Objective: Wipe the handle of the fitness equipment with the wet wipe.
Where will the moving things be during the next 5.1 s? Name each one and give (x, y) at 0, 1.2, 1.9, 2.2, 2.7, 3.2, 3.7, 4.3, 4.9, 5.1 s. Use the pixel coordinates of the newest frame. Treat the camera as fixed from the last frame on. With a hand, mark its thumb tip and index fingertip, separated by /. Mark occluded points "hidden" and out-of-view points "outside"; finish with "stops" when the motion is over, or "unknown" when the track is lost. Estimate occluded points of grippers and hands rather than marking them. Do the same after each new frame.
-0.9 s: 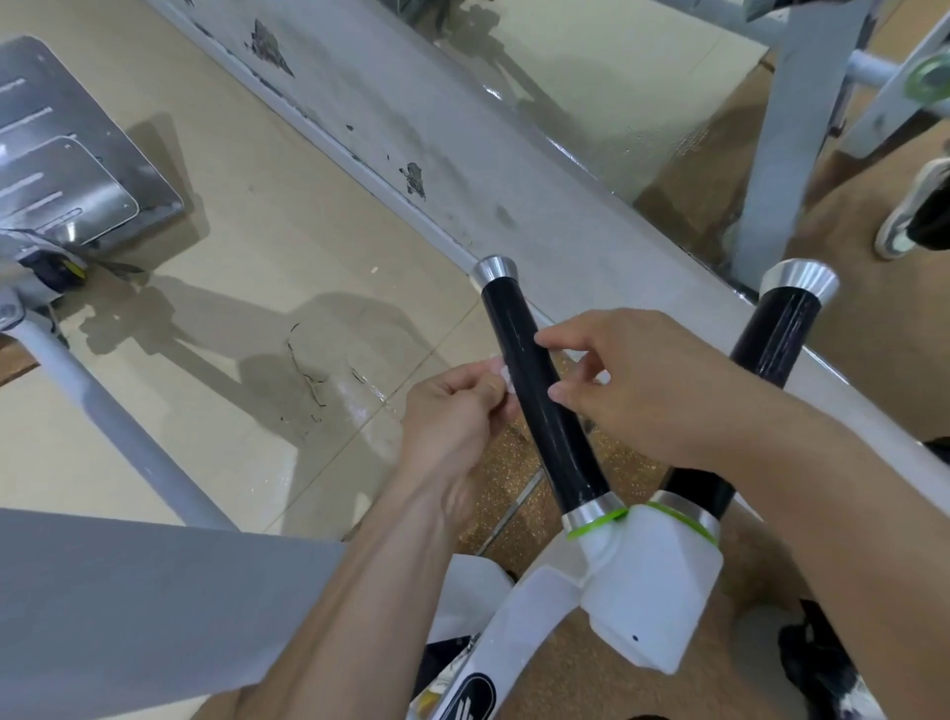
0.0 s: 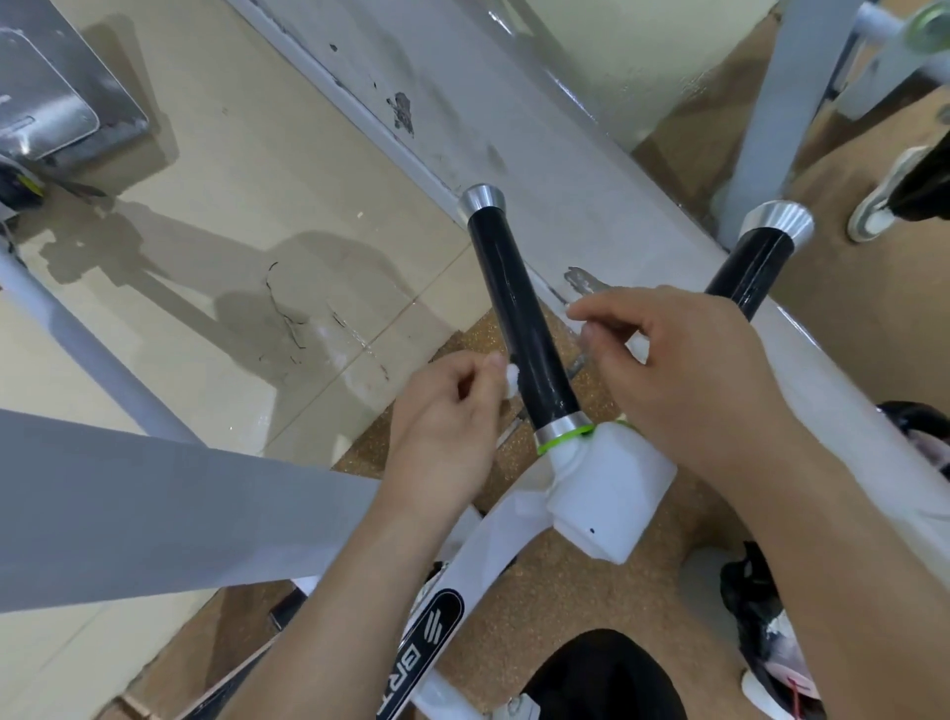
white wet wipe: (512, 380) hidden (575, 383) (575, 372) (563, 349) (543, 294) (535, 285) (533, 272) (522, 267) (514, 230)
left hand: (502, 347)/(512, 402) (597, 403)/(594, 375) (548, 340)/(583, 323) (575, 385)/(540, 343) (568, 381)/(534, 344) (564, 357)/(531, 340) (559, 355)/(522, 338) (520, 291)/(494, 233) (466, 258)/(468, 233) (457, 231)/(454, 208)
right hand: (594, 320)/(568, 307) (689, 350)/(647, 356) (567, 389)/(582, 386) (573, 379)/(581, 378) (573, 347)/(570, 336) (546, 289)/(537, 273) (533, 280)/(520, 273) (527, 262)/(515, 257) (500, 245)/(495, 248) (506, 223)/(498, 213)

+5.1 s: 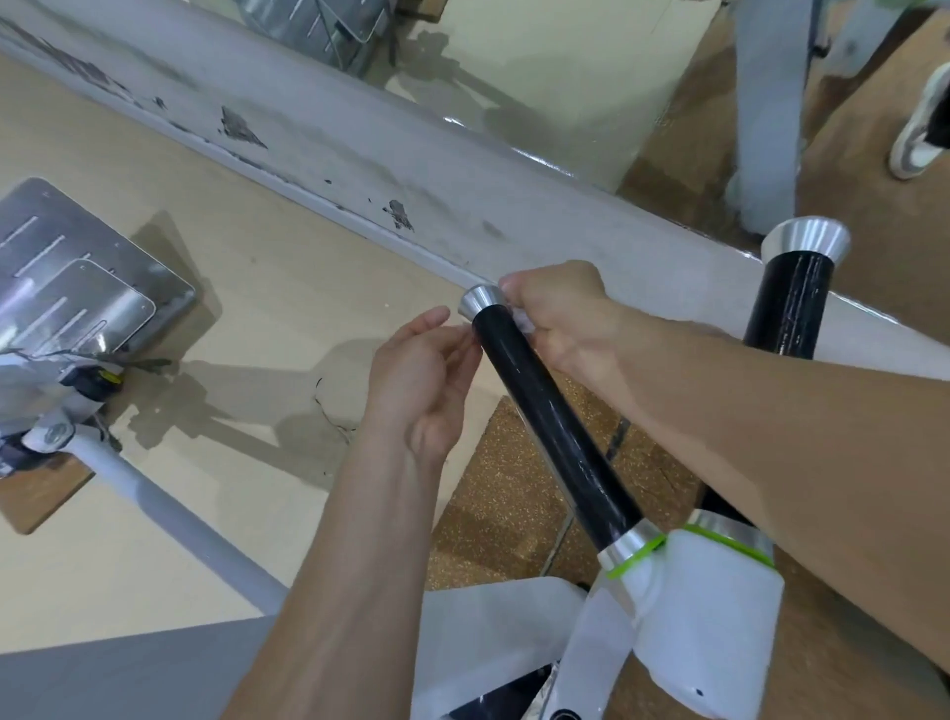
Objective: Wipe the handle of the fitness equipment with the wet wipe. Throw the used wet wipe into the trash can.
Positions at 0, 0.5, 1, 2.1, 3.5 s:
white wet wipe: (521, 319) (497, 290) (527, 329) (554, 325) hidden
left hand: (464, 339)/(456, 315) (464, 296)/(477, 290) (467, 304)/(485, 302) (483, 339)/(494, 304) unknown
right hand: (511, 315)/(500, 307) (495, 292)/(479, 286) (521, 319)/(516, 313) (594, 333)/(569, 318) unknown

